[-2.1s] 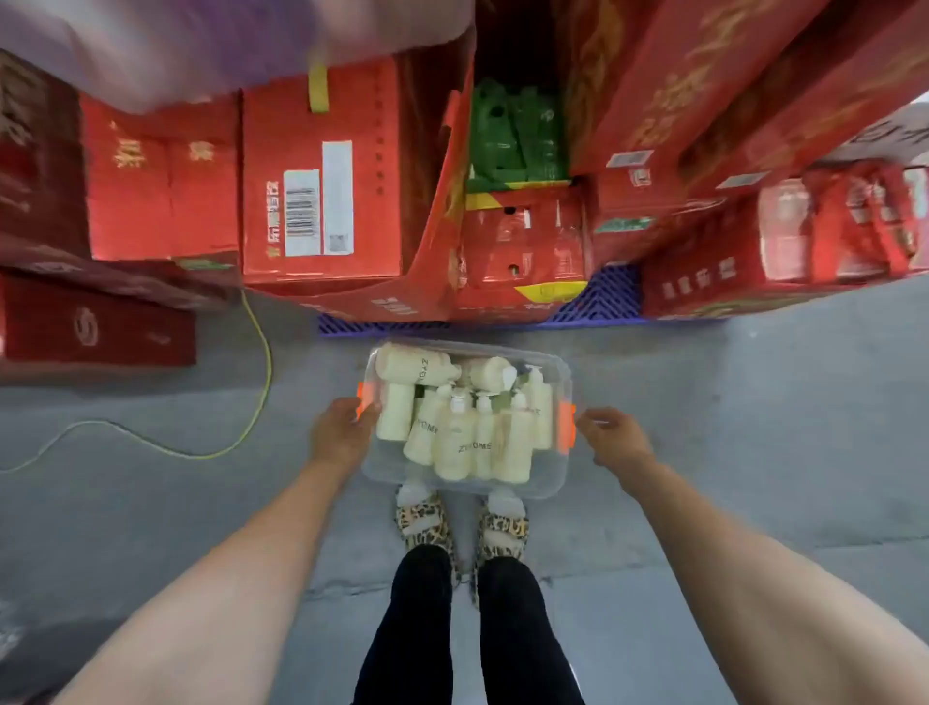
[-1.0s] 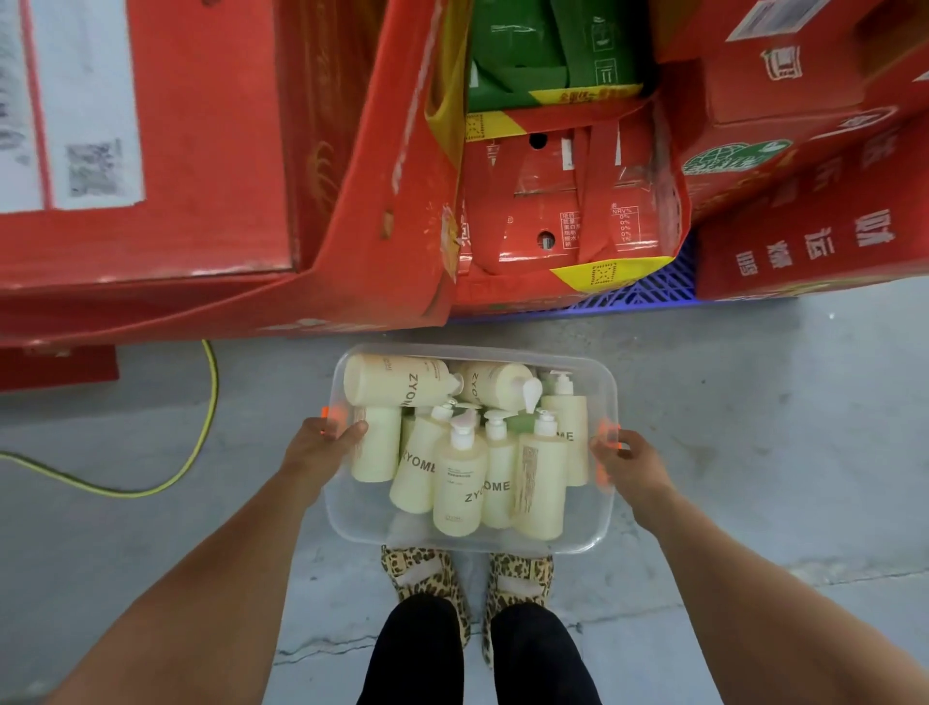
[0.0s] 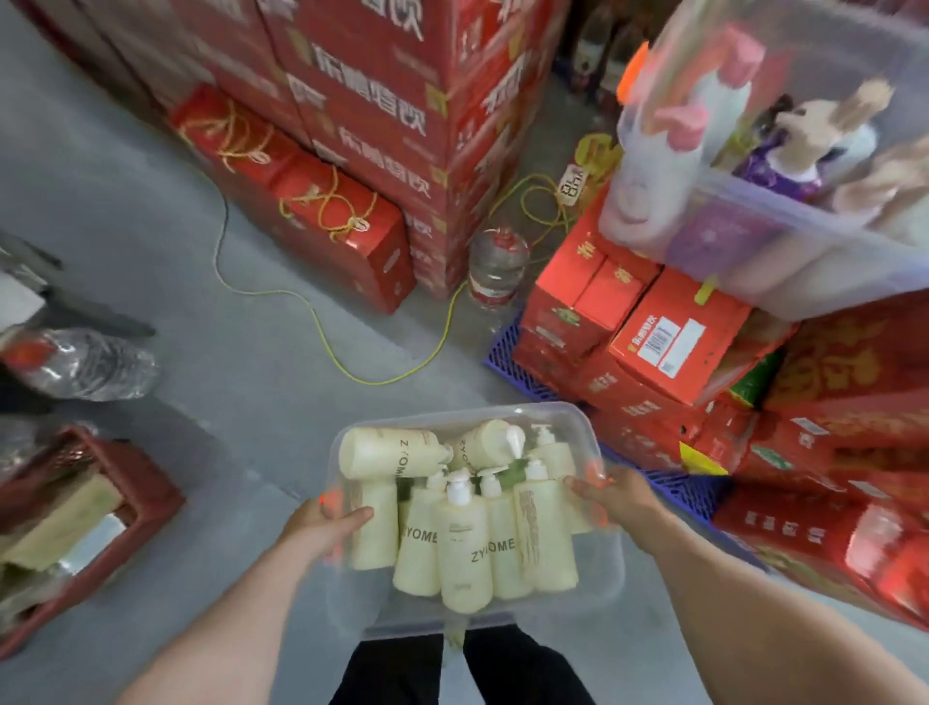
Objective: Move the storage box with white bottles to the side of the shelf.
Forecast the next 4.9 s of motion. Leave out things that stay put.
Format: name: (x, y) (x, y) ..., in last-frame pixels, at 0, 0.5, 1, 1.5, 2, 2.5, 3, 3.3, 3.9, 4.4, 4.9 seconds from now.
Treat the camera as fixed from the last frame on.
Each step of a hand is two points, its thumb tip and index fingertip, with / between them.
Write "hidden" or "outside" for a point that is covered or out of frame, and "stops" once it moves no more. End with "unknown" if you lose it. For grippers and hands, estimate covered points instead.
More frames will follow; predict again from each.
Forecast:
clear storage box of white bottles: (472, 519) (258, 374) (23, 151) outside outside outside outside outside outside outside outside
left hand: (372, 512)/(345, 511) (142, 403)/(135, 428) outside outside outside outside outside outside outside outside outside
right hand: (564, 481)/(586, 484) (343, 294)/(379, 291) (71, 45)/(148, 68) outside outside outside outside outside outside outside outside

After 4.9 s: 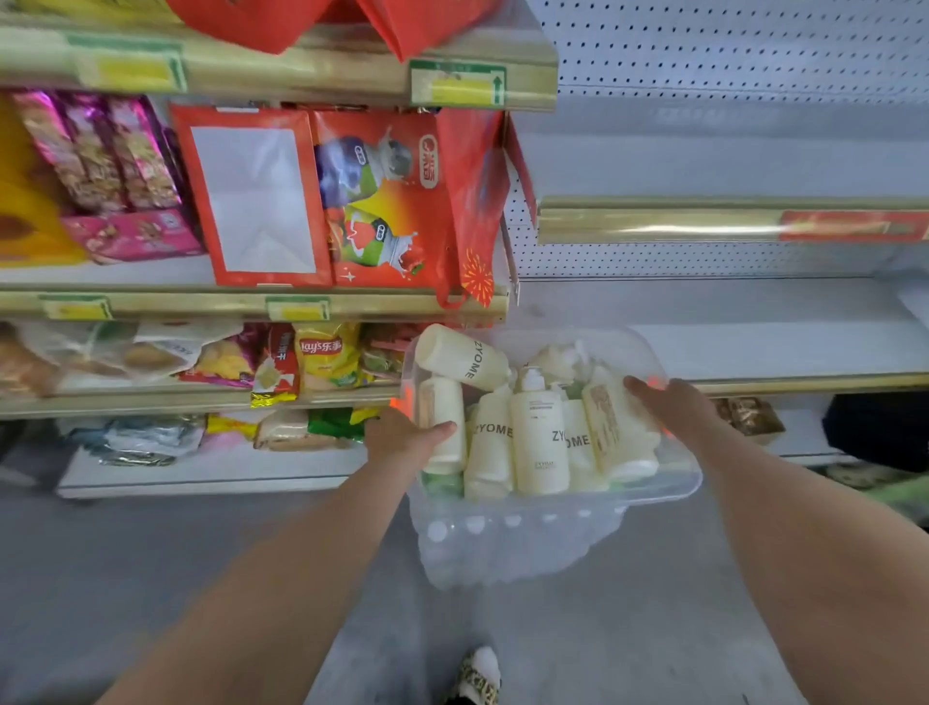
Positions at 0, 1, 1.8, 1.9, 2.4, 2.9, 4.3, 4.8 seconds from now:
left hand: (457, 422)/(399, 422) outside unknown
right hand: (626, 381)/(658, 404) outside outside outside unknown

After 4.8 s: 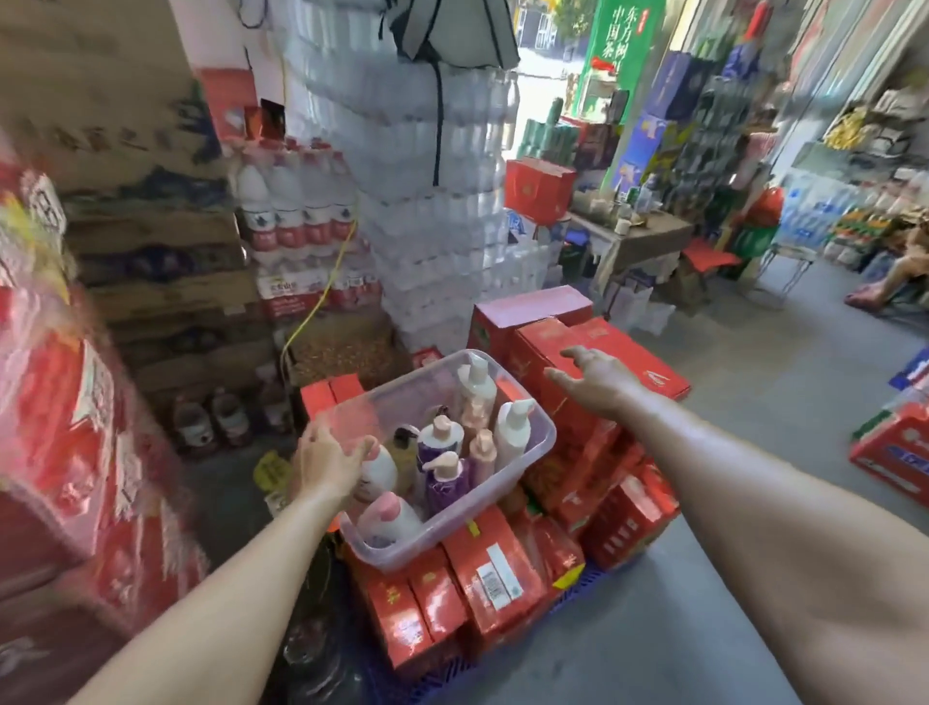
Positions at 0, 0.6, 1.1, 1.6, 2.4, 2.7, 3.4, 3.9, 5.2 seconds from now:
clear storage box of assorted pump bottles: (433, 454) (436, 452) (433, 462) (442, 507) outside outside outside hidden hidden
left hand: (375, 436)/(334, 422) (341, 456)/(331, 479) (343, 474)/(342, 510) (361, 577)/(360, 619) outside unknown
right hand: (544, 371)/(563, 353) (503, 371)/(516, 370) (497, 385)/(504, 382) (486, 414)/(500, 416) outside outside outside unknown

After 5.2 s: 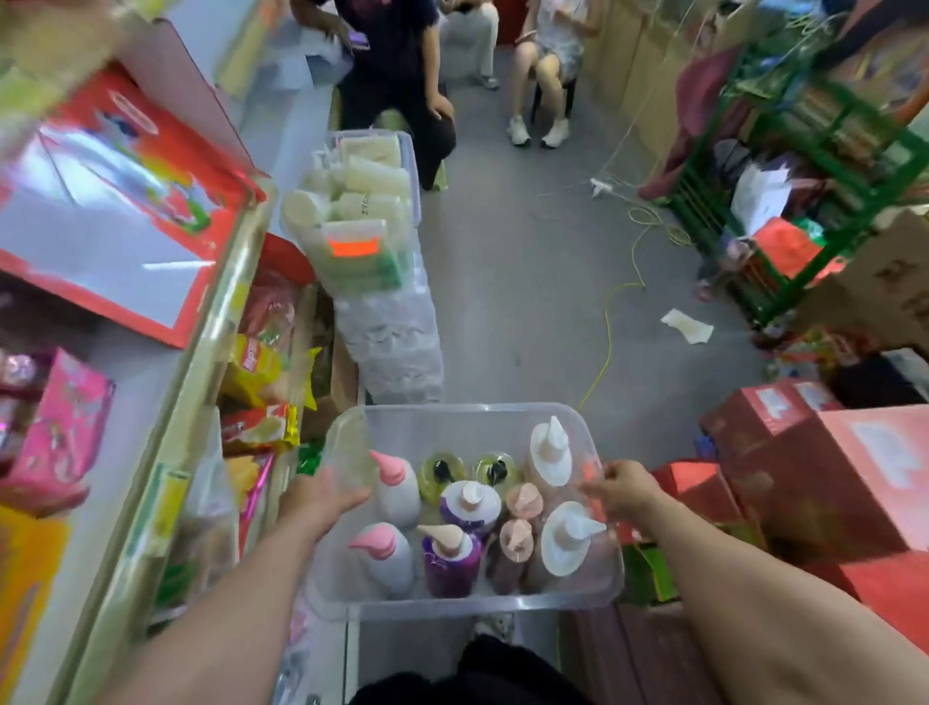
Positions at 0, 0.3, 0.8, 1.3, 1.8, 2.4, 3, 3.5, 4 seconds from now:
clear storage box of assorted pump bottles: (464, 510) (495, 407) (543, 291) (545, 216) (501, 172) (437, 164) (409, 186) (410, 216) (409, 247)
left hand: (371, 492)/(336, 488) (413, 368)/(378, 376) (482, 238)/(458, 243) (492, 178)/(473, 190) (463, 136)/(442, 150) (410, 138)/(398, 159) (398, 166)/(399, 165) (403, 205)/(402, 216) (400, 241)/(399, 251)
right hand: (577, 488)/(595, 502) (587, 367)/(605, 376) (619, 254)/(634, 254) (601, 160)/(615, 158) (545, 112)/(554, 110) (453, 97)/(457, 96) (399, 126)/(398, 123) (398, 162)/(396, 160) (400, 199)/(400, 198)

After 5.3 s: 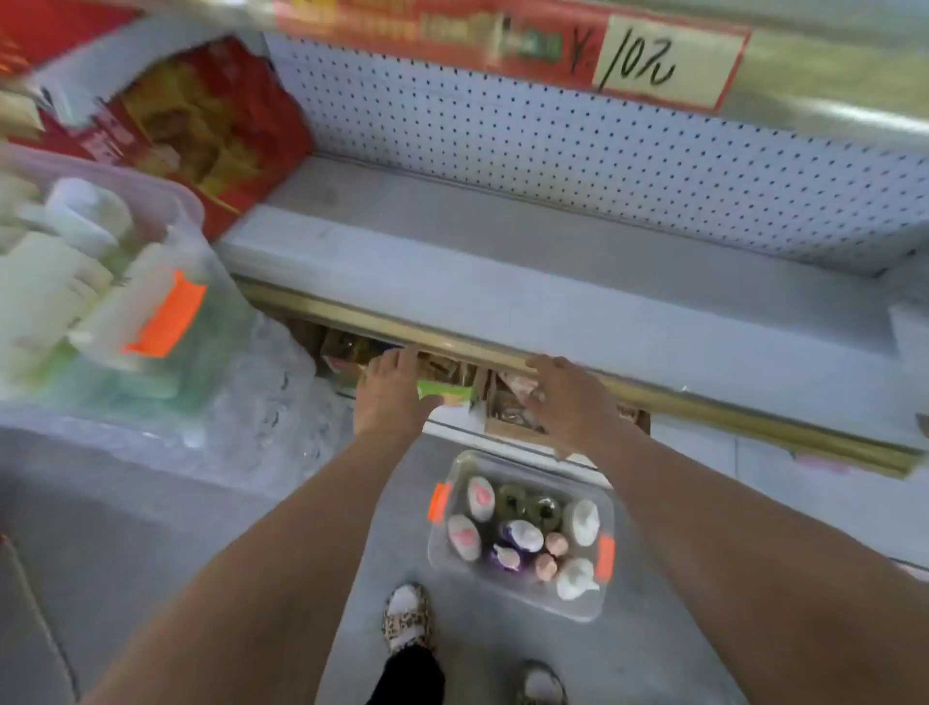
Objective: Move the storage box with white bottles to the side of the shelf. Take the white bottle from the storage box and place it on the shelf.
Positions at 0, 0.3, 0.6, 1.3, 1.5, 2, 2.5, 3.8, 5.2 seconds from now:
left hand: (438, 394)/(413, 345) (293, 196)/(208, 107) unknown
right hand: (526, 392)/(530, 363) (435, 160)/(442, 83) unknown

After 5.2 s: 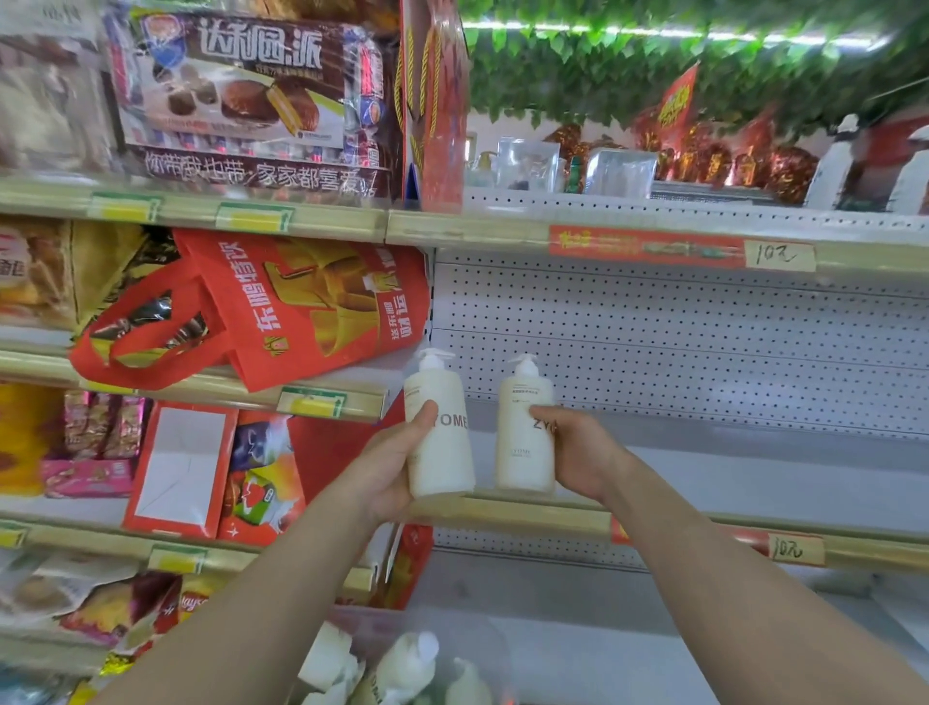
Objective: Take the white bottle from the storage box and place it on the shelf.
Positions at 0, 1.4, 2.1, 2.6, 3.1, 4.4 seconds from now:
white ZYOME pump bottle: (525, 430) (524, 388) (489, 383) (464, 375) (458, 369) (457, 357)
white ZYOME pump bottle: (438, 429) (454, 412) (450, 408) (448, 403) (449, 401) (484, 372)
left hand: (438, 410)/(451, 428) (453, 410)/(458, 417) (446, 408)/(452, 412) (442, 406)/(448, 407) (444, 402)/(449, 406) (478, 367)/(483, 371)
right hand: (527, 416)/(510, 412) (520, 384)/(525, 379) (483, 386)/(497, 371) (456, 386)/(470, 365) (449, 379)/(465, 367) (490, 357)/(485, 366)

